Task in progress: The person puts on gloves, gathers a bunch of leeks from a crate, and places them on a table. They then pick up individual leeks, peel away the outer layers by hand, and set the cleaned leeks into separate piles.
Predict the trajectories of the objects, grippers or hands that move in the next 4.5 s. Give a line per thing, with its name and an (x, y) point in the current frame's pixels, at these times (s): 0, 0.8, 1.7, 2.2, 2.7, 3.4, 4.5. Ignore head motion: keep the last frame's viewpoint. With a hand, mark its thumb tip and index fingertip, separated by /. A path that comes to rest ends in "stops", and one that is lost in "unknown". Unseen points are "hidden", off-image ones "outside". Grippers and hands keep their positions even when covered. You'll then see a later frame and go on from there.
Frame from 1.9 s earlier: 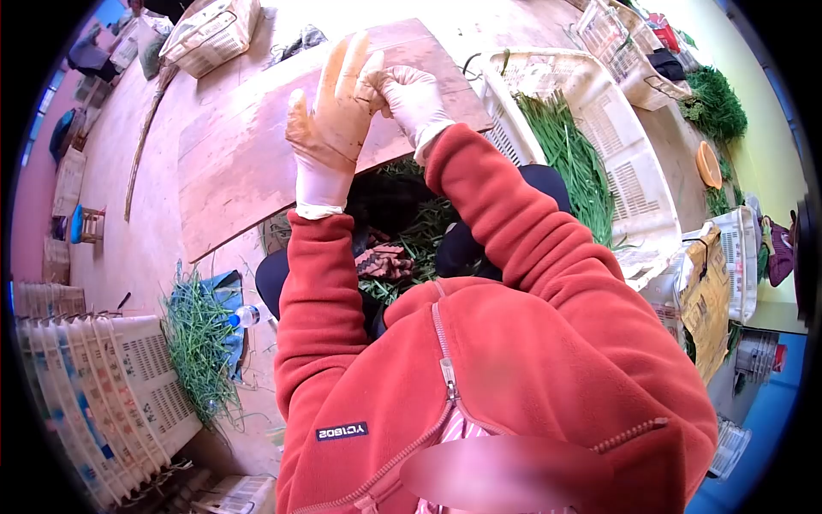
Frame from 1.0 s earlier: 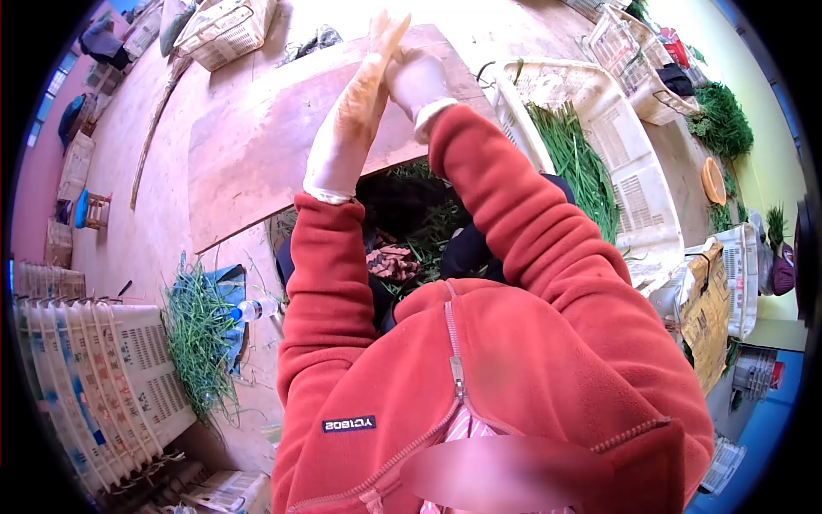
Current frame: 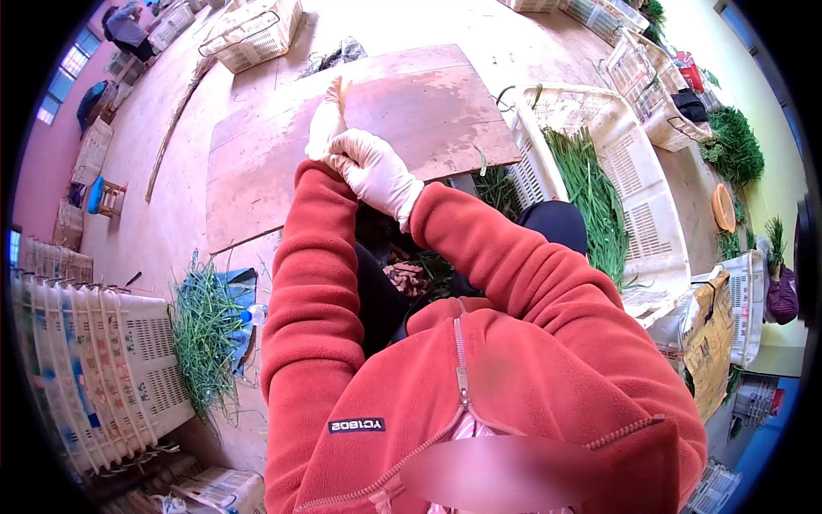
large bunch of green leeks: (586, 190) (586, 190) (586, 190) (586, 190) (586, 190) (586, 190) (550, 184)
left hand: (302, 92)/(343, 73) (361, 71)/(366, 75) (336, 85)/(353, 80) (312, 104)/(345, 83) (299, 122)/(332, 87) (411, 84)/(432, 89) (562, 126)/(561, 124)
right hand: (327, 160)/(328, 156) (352, 146)/(349, 132) (353, 168)/(347, 165) (354, 193)/(354, 187) (340, 176)/(335, 186) (451, 192)/(441, 170) (533, 177)/(567, 163)

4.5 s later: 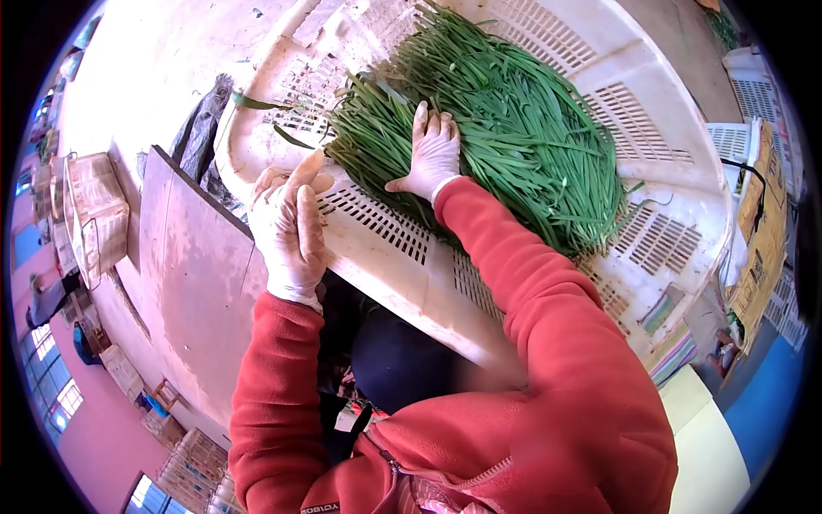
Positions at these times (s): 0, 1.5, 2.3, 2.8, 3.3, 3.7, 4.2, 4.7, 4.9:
large bunch of green leeks: (430, 148) (436, 165) (431, 146) (454, 141) (474, 132) (488, 136) (497, 133) (535, 115) (317, 143)
left hand: (307, 188)/(315, 156) (311, 192)/(321, 165) (331, 155)/(320, 134) (383, 147)/(373, 143) (416, 86)/(410, 105) (415, 81)/(425, 96) (439, 93)/(447, 94) (450, 116)/(465, 108) (331, 148)/(361, 126)
right hand: (390, 182)/(428, 103) (446, 156)/(467, 90) (457, 146)/(463, 104) (483, 135)/(471, 115) (493, 135)/(483, 124) (515, 155)/(511, 148) (514, 167)/(515, 157) (556, 175)/(552, 135) (463, 232)/(460, 104)

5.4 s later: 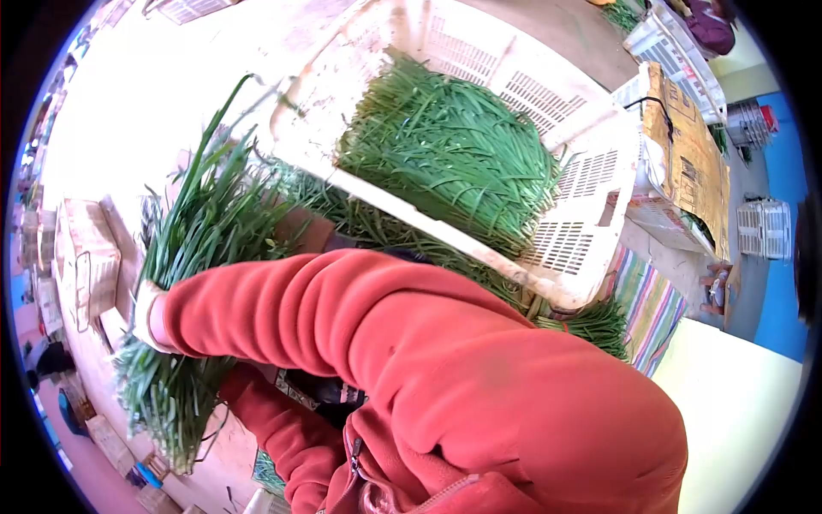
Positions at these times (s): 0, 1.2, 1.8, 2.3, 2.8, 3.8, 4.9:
large bunch of green leeks: (199, 276) (195, 350) (209, 313) (200, 330) (194, 305) (195, 362) (195, 362)
left hand: (208, 323)/(215, 307) (225, 407)/(264, 388) (158, 291)/(152, 278) (172, 361)/(184, 353) (171, 387)/(194, 378) (238, 466)/(246, 457) (255, 442)/(267, 437)
right hand: (165, 342)/(150, 331) (237, 392)/(266, 379) (217, 368)/(230, 364) (164, 296)/(186, 294) (176, 258)/(195, 234) (240, 460)/(218, 455) (283, 436)/(286, 426)

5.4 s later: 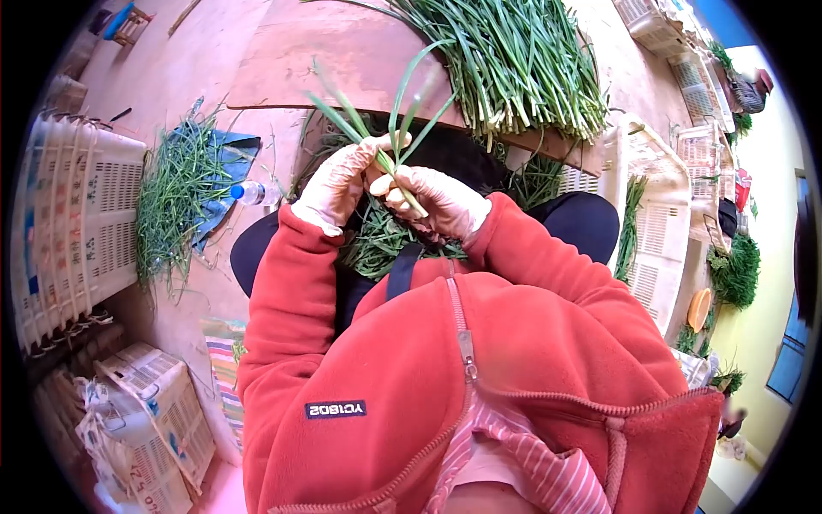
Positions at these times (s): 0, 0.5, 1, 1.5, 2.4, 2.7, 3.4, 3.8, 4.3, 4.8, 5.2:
small handful of leeks: (389, 152) (340, 131) (377, 128) (251, 110) (379, 111) (413, 133) (342, 121) (360, 128) (365, 123) (401, 129) (391, 140)
left hand: (370, 143)/(400, 141) (336, 125)/(359, 124) (371, 130)/(397, 134) (272, 95)/(292, 90) (408, 114)/(443, 113) (440, 138)/(468, 148) (351, 114)/(377, 106) (375, 113)/(416, 114) (388, 117)/(413, 130) (421, 129)/(449, 137) (419, 136)/(438, 142)
right hand: (399, 166)/(374, 187) (441, 242)/(451, 239) (378, 164)/(381, 185) (445, 147)/(451, 142) (522, 113)/(535, 124) (465, 198)/(479, 197) (523, 143)/(532, 138) (495, 138)/(498, 139) (493, 134)/(518, 150) (462, 192)/(463, 201) (439, 196)/(447, 187)

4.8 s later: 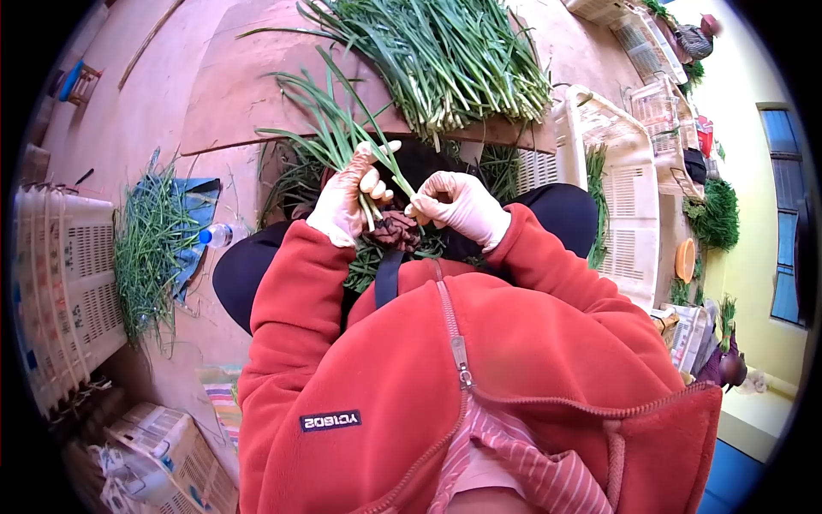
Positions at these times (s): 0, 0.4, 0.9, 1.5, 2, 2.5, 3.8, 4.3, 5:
small handful of leeks: (344, 148) (337, 161) (344, 156) (330, 153) (309, 155) (316, 154) (343, 136) (328, 128) (340, 124)
left hand: (363, 144)/(394, 145) (363, 151)/(384, 153) (370, 153)/(388, 164) (350, 144)/(378, 144) (341, 150)/(364, 147) (342, 148)/(354, 145) (372, 156)/(394, 153) (378, 153)/(387, 162) (357, 146)/(380, 137)
right hand: (414, 198)/(417, 206) (393, 205)/(401, 195) (391, 189)/(395, 178) (378, 171)/(383, 173) (426, 190)/(437, 180) (365, 205)/(375, 203) (383, 194)/(393, 217) (335, 117)/(342, 119) (361, 85)/(354, 83)

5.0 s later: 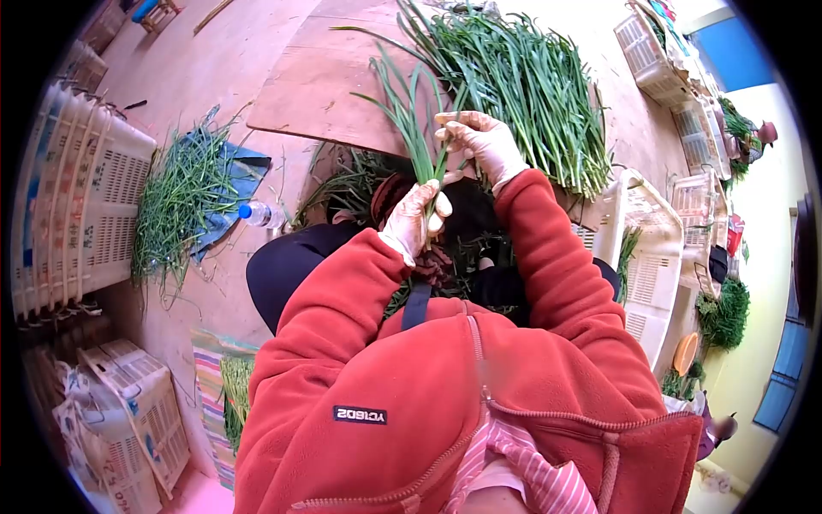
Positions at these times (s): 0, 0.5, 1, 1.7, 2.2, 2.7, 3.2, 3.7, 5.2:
large bunch of green leeks: (529, 100) (529, 100) (529, 100) (529, 100) (529, 100) (535, 98) (534, 92) (568, 111) (584, 104)
small handful of leeks: (424, 157) (413, 158) (369, 145) (386, 127) (360, 59) (364, 73) stops
medium bunch of green leeks: hidden hidden hidden hidden hidden (501, 109) (504, 91) (455, 87) (460, 84)
left hand: (430, 181)/(451, 178) (426, 189)/(440, 181) (407, 168)/(424, 173) (393, 128)/(400, 132) (375, 75)/(329, 68) (486, 100)/(473, 115) (518, 98)/(501, 97) (437, 104)/(390, 108) (491, 128)/(431, 80)
right hand: (451, 124)/(444, 120) (476, 126)/(473, 113) (422, 178)/(436, 161) (424, 219)/(430, 221) (603, 160)/(616, 147) (502, 176)/(550, 142) (506, 154)/(538, 131) (469, 169)/(504, 133) (549, 138)/(555, 92)

